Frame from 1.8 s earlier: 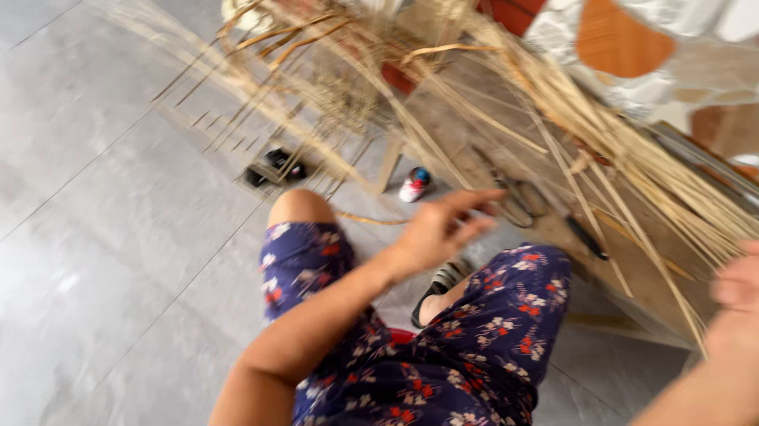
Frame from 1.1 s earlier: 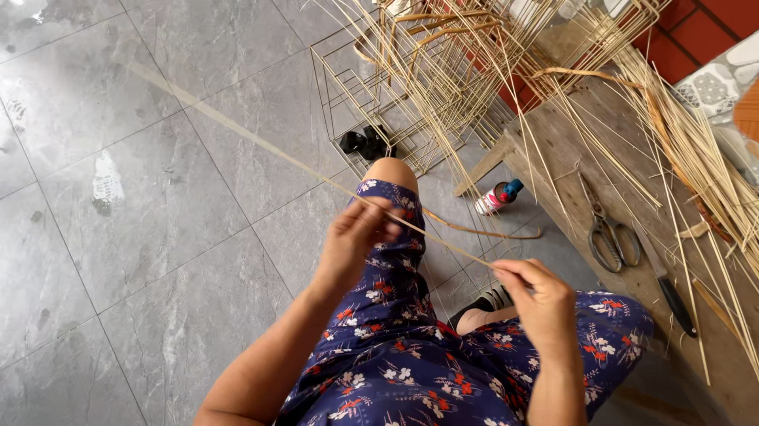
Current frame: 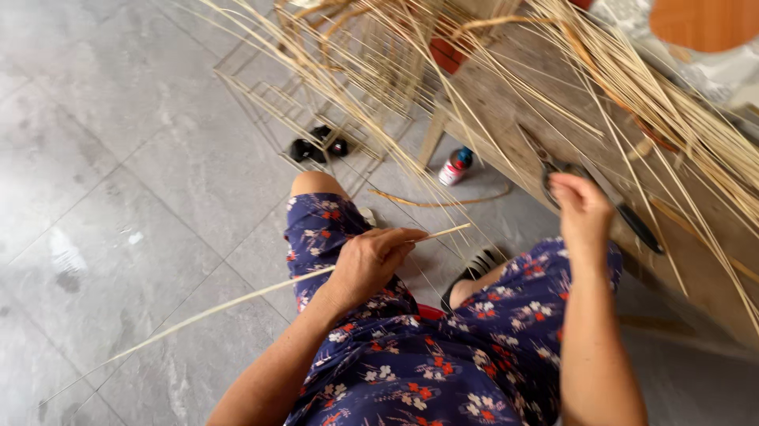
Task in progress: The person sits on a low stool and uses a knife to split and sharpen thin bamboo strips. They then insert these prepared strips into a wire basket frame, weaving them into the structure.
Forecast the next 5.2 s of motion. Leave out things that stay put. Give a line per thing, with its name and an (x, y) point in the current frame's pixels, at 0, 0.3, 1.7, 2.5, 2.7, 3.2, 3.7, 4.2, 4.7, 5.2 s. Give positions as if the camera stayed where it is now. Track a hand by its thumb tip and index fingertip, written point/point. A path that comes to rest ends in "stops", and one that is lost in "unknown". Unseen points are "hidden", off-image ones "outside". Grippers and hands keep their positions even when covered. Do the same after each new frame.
black-handled knife: (620, 207) (636, 222) (506, 282) (493, 292) (495, 294) (494, 291) (474, 288) (493, 283) (471, 278) (464, 276)
long thin bamboo strip: (279, 286) (259, 300) (271, 340) (272, 339) (273, 340) (266, 345) (217, 381) (234, 361) (457, 227) (358, 272)
left hand: (410, 248)/(421, 232) (411, 233)/(419, 216) (454, 261)/(468, 238) (459, 265)/(475, 230) (462, 267)/(477, 230) (460, 264)/(476, 227) (448, 248)/(459, 224) (444, 255)/(463, 225) (430, 256)/(460, 228) (488, 198)/(480, 186)
right hand: (553, 193)/(553, 180) (612, 201)/(618, 181) (529, 278)/(499, 221) (517, 283)/(491, 228) (519, 285)/(490, 227) (517, 281)/(496, 224) (499, 272)/(479, 222) (513, 265)/(486, 214) (498, 257)/(466, 217) (476, 238)/(442, 205)

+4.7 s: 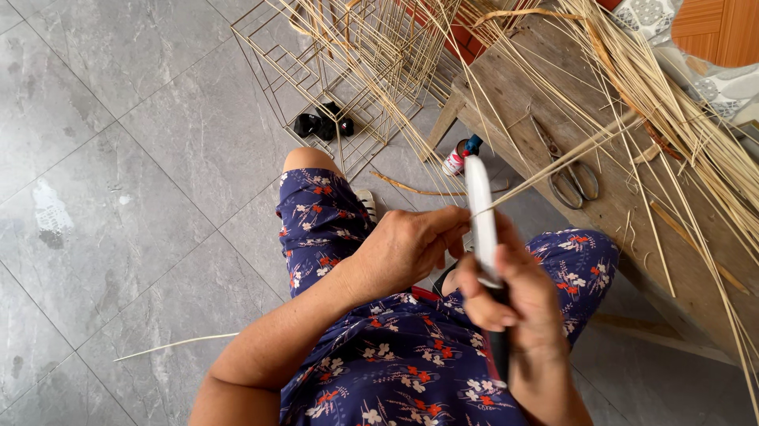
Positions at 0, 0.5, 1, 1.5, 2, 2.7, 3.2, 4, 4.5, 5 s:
black-handled knife: (487, 266) (481, 263) (433, 266) (478, 245) (457, 247) (452, 246) (497, 239) (459, 241) (446, 263) (519, 277)
long thin bamboo strip: (474, 215) (372, 252) (412, 212) (446, 189) (496, 146) (501, 145) (530, 158) (518, 133) hidden hidden
left hand: (444, 243)/(477, 216) (513, 186)/(505, 174) (601, 26)/(589, 11) (530, 144)/(519, 156) (605, 65)/(599, 42) (574, 76)/(573, 92) (522, 168)/(528, 158) (589, 67)/(576, 79) unknown
right hand: (516, 248)/(485, 206) (495, 227)/(460, 191) (438, 236)/(413, 218) (484, 208)/(457, 182) (466, 217)/(437, 202) (459, 219)/(434, 202) (503, 207)/(481, 179) (464, 217)/(443, 199) (442, 238)/(426, 224) (503, 282)/(493, 244)

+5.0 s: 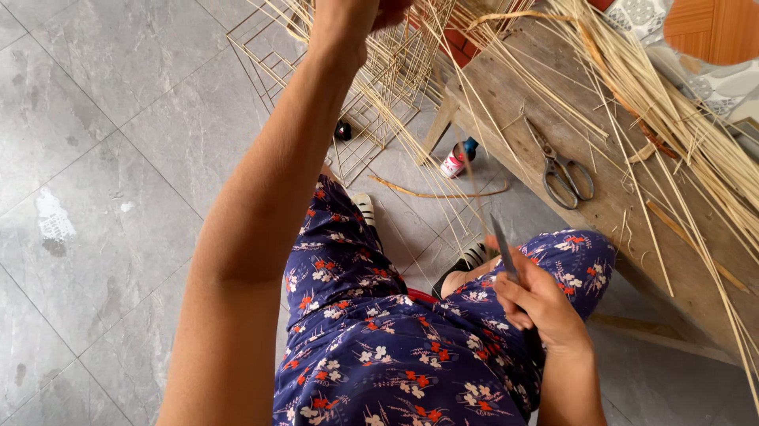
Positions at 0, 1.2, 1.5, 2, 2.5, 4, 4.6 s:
black-handled knife: (515, 278) (507, 164) (687, 194) (716, 281) (430, 200) (461, 44) outside
long thin bamboo strip: hidden (415, 218) (409, 219) (354, 223) (369, 211) (355, 115) (395, 178)
split-off bamboo sliver: hidden (454, 177) (586, 205) (597, 292) (405, 175) (440, 76) (407, 52)
left hand: outside (428, 189)/(437, 181) (431, 182)/(440, 168) (382, 151)/(391, 116) (392, 134)/(396, 129) (369, 113)/(378, 111) (416, 122)/(421, 125)
right hand: (498, 283)/(489, 245) (485, 148)/(481, 152) (670, 170)/(662, 174) (697, 252)/(700, 246) (413, 201)/(407, 200) (448, 33)/(442, 41) outside

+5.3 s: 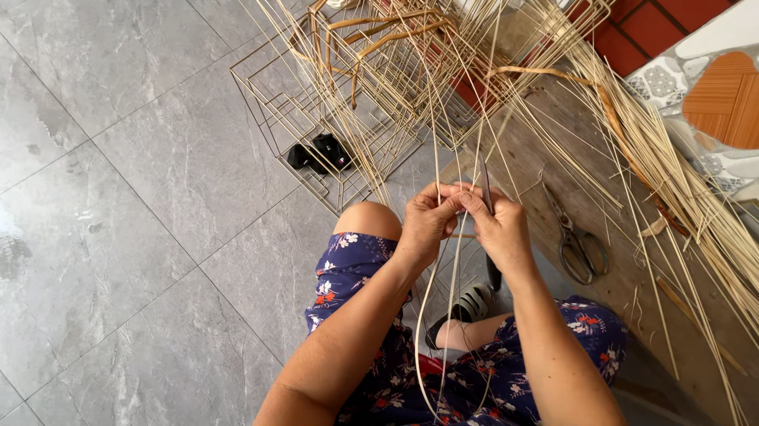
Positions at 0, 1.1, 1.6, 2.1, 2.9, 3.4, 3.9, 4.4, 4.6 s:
black-handled knife: (489, 215) (541, 93) (515, 100) (521, 103) (524, 181) (641, 254) (639, 201) (560, 304) (539, 305)
long thin bamboo strip: (435, 260) (354, 201) (310, 158) (312, 160) (328, 171) (331, 170) (342, 174) (352, 173) (421, 187)
split-off bamboo sliver: (461, 231) (500, 65) hidden hidden hidden hidden hidden hidden hidden
left hand: (459, 194)/(458, 197) (286, 162)/(308, 139) (299, 153)/(320, 136) (299, 152)/(323, 135) (302, 153)/(326, 140) (308, 151)/(332, 139) (315, 153)/(341, 139) (309, 150)/(331, 131) (270, 137)/(291, 121)
right hand: (464, 195)/(458, 190) (513, 81)/(511, 82) (489, 93)/(486, 85) (492, 95)/(488, 90) (493, 156)/(503, 155) (596, 236)/(595, 237) (609, 189)/(618, 186) (536, 273)/(525, 262) (643, 265)/(630, 259)

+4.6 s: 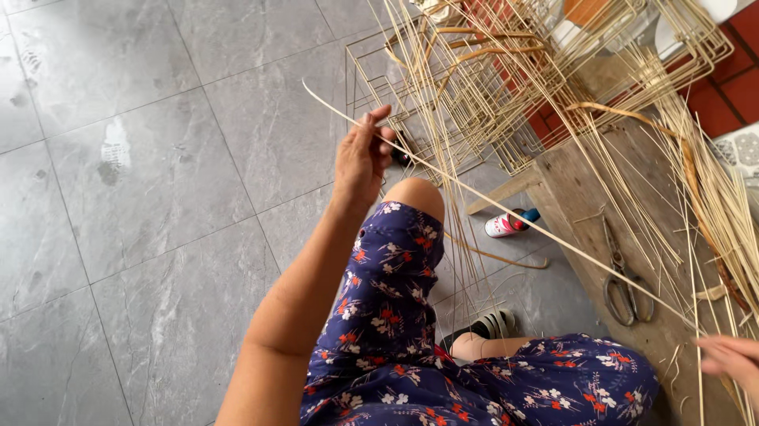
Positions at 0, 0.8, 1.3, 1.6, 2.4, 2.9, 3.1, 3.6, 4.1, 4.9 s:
black-handled knife: (581, 347) (492, 328) (455, 300) (526, 335) (559, 367) (692, 340) (689, 336) (695, 358) (704, 387) (704, 387)
metal scissors: (619, 269) (619, 269) (619, 269) (619, 269) (619, 269) (619, 269) (619, 269) (635, 274) (638, 284) (586, 358)
long thin bamboo strip: (486, 199) (409, 234) (369, 216) (356, 243) (376, 261) (374, 266) (358, 267) (364, 260) (345, 259) (363, 269)
left hand: (365, 116)/(386, 107) (412, 290)/(434, 283) (470, 337)/(478, 329) (483, 312)/(495, 297) (525, 322)/(535, 310) (504, 312)/(515, 305) (508, 311)/(515, 303) (527, 319)/(531, 310) (509, 293)/(515, 289) (526, 306)/(529, 297)
right hand: (709, 345)/(694, 336) (466, 303)/(461, 307) (446, 275)/(444, 286) (568, 319)/(513, 267) (589, 356)/(571, 300) (674, 324)/(696, 313) (673, 335)/(690, 325) (637, 302)/(646, 288) (627, 303)/(644, 285) (549, 379)/(558, 338)

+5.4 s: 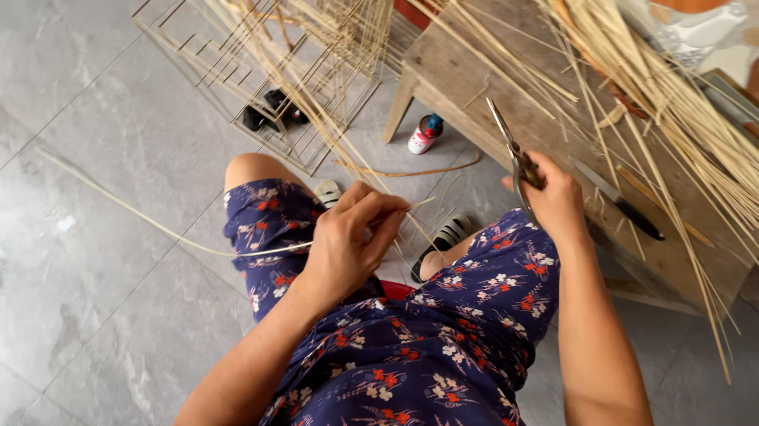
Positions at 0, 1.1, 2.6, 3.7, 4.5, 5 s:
black-handled knife: (617, 200) (624, 195) (444, 259) (446, 261) (439, 251) (436, 249)
metal scissors: (517, 159) (518, 141) stops
long thin bamboo strip: (237, 254) (224, 254) (209, 267) (209, 266) (206, 268) (212, 263)
left hand: (400, 217)/(403, 205) (383, 219)/(393, 197) (409, 243)/(415, 219) (412, 245)/(415, 215) (410, 226)/(410, 209) (401, 218)/(402, 202)
right hand: (511, 184)/(523, 160) (617, 201)/(626, 188) (454, 294)/(438, 216) (453, 296)/(438, 217) (451, 276)/(442, 198) (454, 254)/(430, 194)

